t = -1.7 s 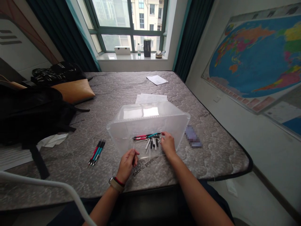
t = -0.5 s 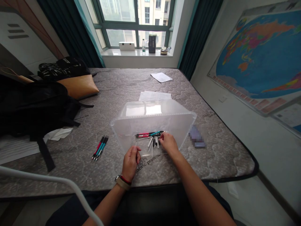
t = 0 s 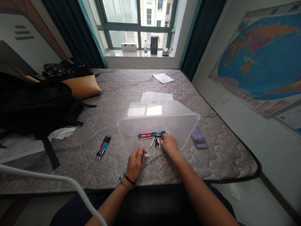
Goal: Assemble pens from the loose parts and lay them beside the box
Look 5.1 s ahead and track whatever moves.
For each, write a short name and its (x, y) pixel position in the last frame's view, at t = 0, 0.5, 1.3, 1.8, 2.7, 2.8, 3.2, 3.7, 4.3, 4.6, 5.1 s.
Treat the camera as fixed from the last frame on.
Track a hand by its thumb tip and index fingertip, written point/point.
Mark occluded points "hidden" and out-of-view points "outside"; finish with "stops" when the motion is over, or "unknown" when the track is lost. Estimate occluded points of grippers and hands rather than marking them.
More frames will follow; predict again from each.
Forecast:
black pen grip: hidden hidden hidden hidden hidden hidden (160, 141) (155, 138) (148, 144) (142, 151) (142, 150)
right hand: (163, 140)/(162, 140) (161, 140)/(161, 141) (158, 134)/(159, 132) (150, 141)/(149, 140) (144, 147)/(143, 148) (145, 147)/(144, 146) (160, 141)/(162, 138) (155, 139)/(154, 136) (150, 143)/(149, 140) (145, 151)/(143, 148) (140, 153)/(140, 149)

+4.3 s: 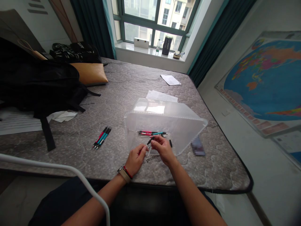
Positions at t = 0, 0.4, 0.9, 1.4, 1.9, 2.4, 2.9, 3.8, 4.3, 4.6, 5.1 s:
black pen grip: (150, 142) (143, 148) (143, 147) (145, 146) (142, 145) (146, 146) (149, 145) (149, 142) (149, 142) (148, 142) (145, 144)
left hand: (146, 148)/(148, 152) (138, 145)/(146, 146) unknown
right hand: (153, 141)/(151, 138) (146, 149)/(144, 145) (141, 150)/(140, 146) (140, 148)/(143, 145) (144, 145)/(142, 139) (144, 145)/(145, 145) (151, 140)/(149, 139) (149, 143)/(148, 139) (149, 143)/(147, 140) (148, 144)/(148, 142) (162, 136)/(160, 134)

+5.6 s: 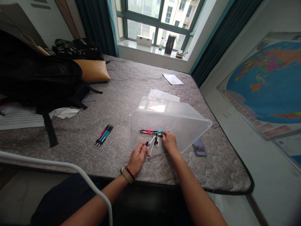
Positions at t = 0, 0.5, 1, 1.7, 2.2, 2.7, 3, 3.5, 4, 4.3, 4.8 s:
red pen barrel: (144, 150) (145, 151) (145, 151) (146, 149) (145, 149) (144, 154) (144, 157) (145, 153) stops
small silver pen tip: hidden (162, 134) (159, 135) (152, 141) (150, 141) (149, 142) (150, 142) (150, 145) (149, 145) (149, 145) hidden
right hand: (164, 134)/(161, 134) (163, 135)/(162, 136) (160, 135)/(158, 135) (154, 139)/(153, 138) (151, 140)/(150, 139) (151, 141)/(150, 137) (152, 142)/(151, 137) (150, 143)/(150, 144) (149, 142)/(148, 143) (150, 142)/(147, 143) (149, 144)/(149, 146)

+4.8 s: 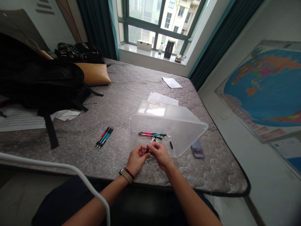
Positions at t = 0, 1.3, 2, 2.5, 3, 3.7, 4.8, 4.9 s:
red pen barrel: (143, 154) (145, 151) (160, 172) (148, 152) (143, 153) (136, 155) (140, 155) (141, 155)
black pen grip: (147, 151) (152, 153) (166, 171) (151, 146) (145, 147) (136, 149) (142, 149) (144, 149)
left hand: (151, 154)/(148, 151) (147, 152)/(145, 150) (159, 181)/(161, 172) (150, 155)/(147, 146) unknown
right hand: (149, 146)/(149, 148) (144, 133)/(142, 132) (167, 162)/(167, 162) (165, 143)/(161, 141) (158, 139)/(156, 139) (157, 139)/(154, 138) (153, 137)/(152, 137) (153, 138)/(152, 138)

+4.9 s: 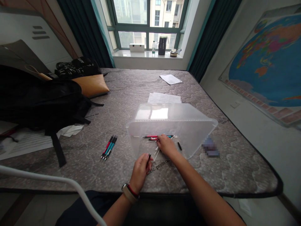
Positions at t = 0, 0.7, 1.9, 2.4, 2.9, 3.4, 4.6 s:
red pen barrel: (147, 163) (147, 159) (150, 160) (153, 163) (156, 167) (160, 170) (165, 181)
black pen grip: (150, 156) (152, 153) (155, 157) (159, 161) (161, 167) (164, 170) hidden
small silver pen tip: hidden (157, 147) (157, 156) (160, 161) (164, 167) hidden hidden
left hand: (148, 154)/(153, 160) (153, 156)/(153, 156) (154, 160)/(155, 158) (158, 164)/(159, 161) (160, 169)/(161, 167) (161, 173)/(163, 172) (172, 195)/(166, 188)
right hand: (159, 141)/(158, 141) (158, 147)/(157, 147) (156, 154)/(160, 161) (160, 156)/(165, 165) (166, 165)/(167, 169) (166, 172)/(166, 177) (168, 169)/(168, 173)

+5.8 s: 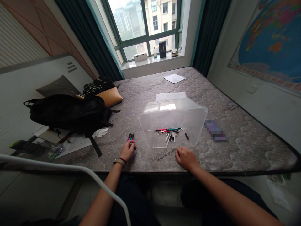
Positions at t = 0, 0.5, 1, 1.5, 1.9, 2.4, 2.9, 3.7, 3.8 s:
black pen grip: hidden (137, 137) (132, 145) (132, 145) (132, 145) (132, 144) (130, 146) stops
small silver pen tip: hidden (139, 134) hidden hidden hidden hidden hidden (129, 149) (129, 149)
left hand: (135, 144)/(135, 144) (135, 147)/(136, 144) (130, 145)/(131, 142) (132, 148)/(131, 139) (132, 147)/(128, 137) (133, 148)/(133, 142) (134, 144)/(133, 137) (168, 153)/(166, 141) (169, 152)/(165, 140)

